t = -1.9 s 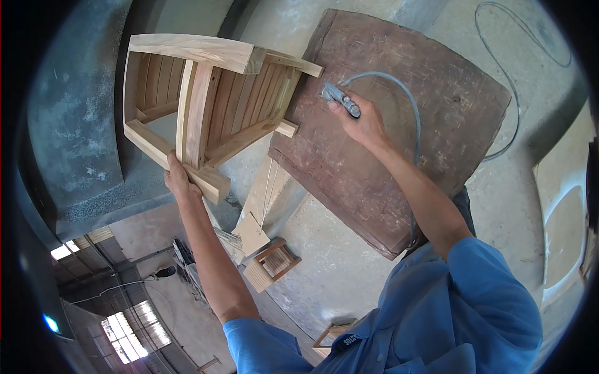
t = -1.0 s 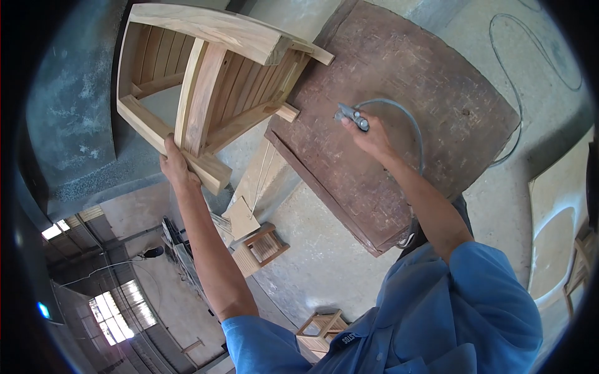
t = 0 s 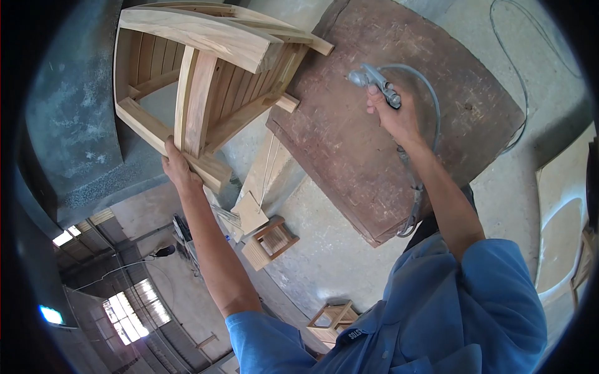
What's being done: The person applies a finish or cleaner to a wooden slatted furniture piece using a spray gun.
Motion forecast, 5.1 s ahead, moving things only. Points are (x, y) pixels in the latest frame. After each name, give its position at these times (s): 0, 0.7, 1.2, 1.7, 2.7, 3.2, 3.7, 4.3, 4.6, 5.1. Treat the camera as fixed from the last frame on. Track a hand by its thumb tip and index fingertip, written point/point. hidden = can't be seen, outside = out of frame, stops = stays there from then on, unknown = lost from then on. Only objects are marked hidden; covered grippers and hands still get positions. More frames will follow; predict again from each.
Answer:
light wooden slatted bench with shelf: (206, 82) (204, 86) (222, 106) (282, 145) (292, 125) (293, 106) (300, 103) (301, 93) (298, 99) (261, 96)
metal spray gun with hose: (376, 84) (331, 162) (393, 249) (501, 317) (544, 246) (471, 237) (390, 157) (411, 162) (426, 166) (394, 172)
left hand: (170, 136)/(174, 138) (173, 139)/(179, 140) (201, 177)/(210, 165) (234, 230)/(236, 212) (320, 242)/(316, 218) (298, 220)/(301, 202) (291, 215)/(299, 201) (299, 216)/(299, 202) (299, 221)/(306, 210) (215, 191)/(230, 179)
right hand: (369, 86)/(371, 92) (328, 191)/(326, 151) (392, 266)/(387, 235) (492, 354)/(511, 283) (543, 270)/(543, 220) (464, 260)/(469, 212) (386, 177)/(385, 136) (408, 185)/(403, 142) (418, 186)/(413, 149) (394, 199)/(383, 148)

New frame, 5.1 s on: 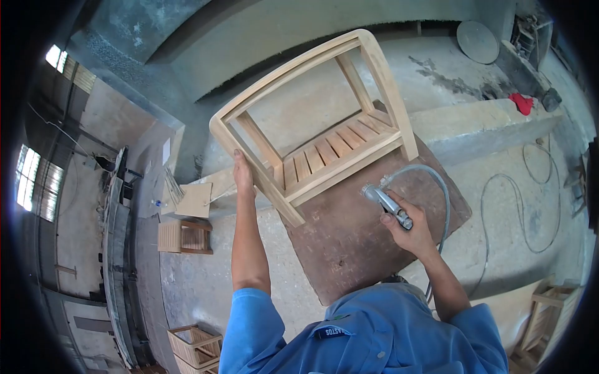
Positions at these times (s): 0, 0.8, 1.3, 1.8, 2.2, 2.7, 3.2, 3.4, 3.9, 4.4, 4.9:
light wooden slatted bench with shelf: (316, 126) (318, 118) (326, 113) (324, 116) (322, 118) (320, 119) (325, 110) (326, 110) (322, 116) (313, 125) (310, 127)
metal spray gun with hose: (387, 204) (327, 151) (334, 149) (346, 171) (360, 189) (355, 210) (332, 135) (320, 131) (372, 164) (391, 113) (407, 201)
left hand: (236, 152)/(243, 155) (235, 148)/(227, 148) (273, 72)/(265, 75) (271, 68)/(264, 70) (268, 61)/(262, 62) (268, 61)/(262, 62) (275, 66)/(263, 69) (277, 67)/(265, 71) (273, 66)/(266, 69) (275, 70)/(269, 70) (274, 73)/(267, 68)
right hand: (382, 215)/(387, 192) (322, 168)/(324, 136) (329, 167)/(327, 135) (344, 184)/(339, 161) (358, 201)/(354, 179) (351, 221)/(348, 205) (326, 154)/(326, 121) (313, 146)/(313, 119) (369, 175)/(372, 151) (376, 124)/(388, 92) (396, 205)/(409, 185)

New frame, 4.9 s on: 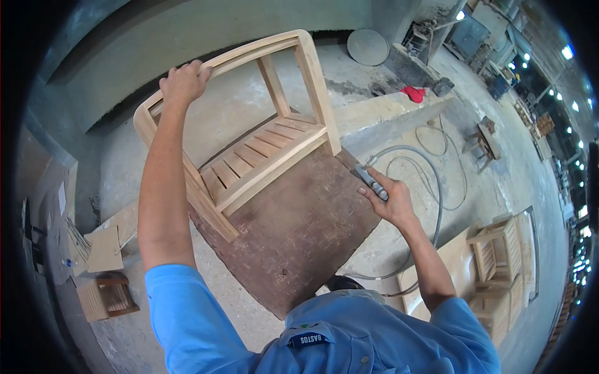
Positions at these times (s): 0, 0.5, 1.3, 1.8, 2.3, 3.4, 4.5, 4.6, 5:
light wooden slatted bench with shelf: (245, 131) (245, 127) (243, 129) (243, 130) (256, 124) (274, 138) (297, 146) (296, 142) (307, 159)
metal spray gun with hose: (371, 181) (367, 214) (353, 146) (327, 127) (412, 103) (344, 247) (320, 244) (328, 253) (410, 266)
left hand: (210, 70)/(199, 66) (208, 67)/(197, 68) (215, 70)/(204, 65) (218, 71)/(207, 67) (220, 68)/(210, 63) (260, 149)/(247, 115) (250, 159)/(252, 129) (246, 158)/(251, 130) (294, 241)/(289, 230)
right hand: (363, 188)/(369, 167) (363, 224)/(364, 206) (345, 156)/(352, 132) (321, 132)/(327, 117) (400, 113)/(413, 87) (346, 258)/(338, 238) (316, 256)/(314, 236) (326, 266)/(323, 244) (410, 278)/(406, 259)

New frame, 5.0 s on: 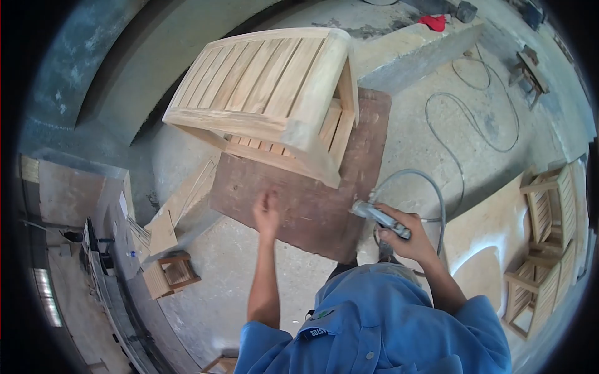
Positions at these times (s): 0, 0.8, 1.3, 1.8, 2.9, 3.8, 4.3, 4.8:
light wooden slatted bench with shelf: (271, 101) (271, 101) (271, 101) (271, 101) (271, 101) (271, 101) (278, 119) (274, 121)
metal spray gun with hose: (380, 218) (472, 201) (460, 231) (408, 238) (477, 195) (437, 195) (350, 198) (325, 182)
brown square turntable board: (304, 173) (301, 158) (308, 161) stops
left hand: (271, 192)/(269, 182) (297, 208)/(282, 196) (290, 212)/(275, 200) (320, 282)/(317, 279) (334, 279)/(330, 276) (281, 227)/(270, 220) (268, 195)/(261, 187) (277, 193)/(271, 186)
right hand: (378, 234)/(376, 208) (469, 229)/(468, 183) (461, 251)/(459, 206) (407, 256)/(405, 222) (472, 216)/(478, 180) (434, 212)/(433, 179) (344, 208)/(351, 181) (315, 191)/(324, 170)

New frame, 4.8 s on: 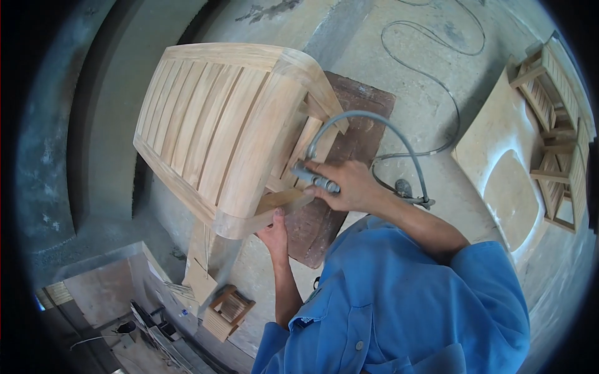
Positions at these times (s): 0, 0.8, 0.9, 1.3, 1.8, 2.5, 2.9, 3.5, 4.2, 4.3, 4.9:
light wooden slatted bench with shelf: (239, 136) (198, 106) (179, 106) (158, 109) (152, 114) (153, 108) (153, 109) (152, 104) (153, 97) stops
metal spray gun with hose: (315, 178) (361, 118) (351, 106) (317, 75) (258, 144) (270, 89) (262, 81) (235, 104) (234, 101) (234, 99) (280, 75)
left hand: (276, 207)/(268, 201) (150, 164)/(159, 167) (119, 153)/(133, 157) (99, 144)/(115, 153) (102, 140)/(114, 154) (130, 138)/(128, 154) (127, 137)/(125, 154) (130, 137)/(128, 152) (130, 133)/(129, 148) stops
right hand: (310, 193)/(309, 165) (357, 140)/(354, 100) (350, 127)/(345, 86) (320, 99)/(311, 60) (269, 164)/(244, 126) (268, 103)/(263, 78) (254, 92)/(255, 74) (231, 110)/(229, 106) (228, 104)/(230, 100) (228, 101)/(231, 96) (272, 78)/(277, 72)

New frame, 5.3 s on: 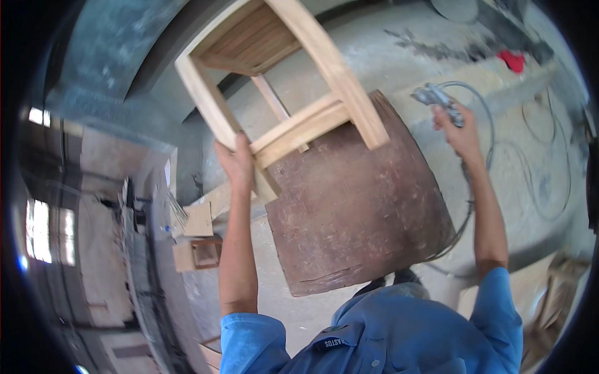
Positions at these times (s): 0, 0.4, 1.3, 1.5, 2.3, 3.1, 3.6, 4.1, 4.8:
light wooden slatted bench with shelf: (279, 89) (285, 118) (279, 91) (271, 76) (269, 67) (257, 73) (256, 74) (261, 74) (264, 83)
metal spray gun with hose: (439, 101) (389, 41) (407, 51) (418, 59) (254, 71) (251, 88) (238, 104) (239, 106) (265, 97)
left hand: (241, 135)/(232, 135) (262, 174)/(247, 171) (242, 134)/(234, 137) (235, 116)/(229, 121) (237, 107)/(230, 114) (235, 113)/(225, 124) (237, 120)/(225, 129) (240, 123)/(226, 130) (246, 132)/(233, 137)
right hand: (433, 107)/(431, 96) (383, 49)/(382, 35) (403, 61)/(400, 39) (410, 73)/(405, 45) (245, 89)/(245, 53) (246, 102)/(244, 72) (236, 116)/(237, 87) (238, 115)/(240, 88) (259, 112)/(261, 87)

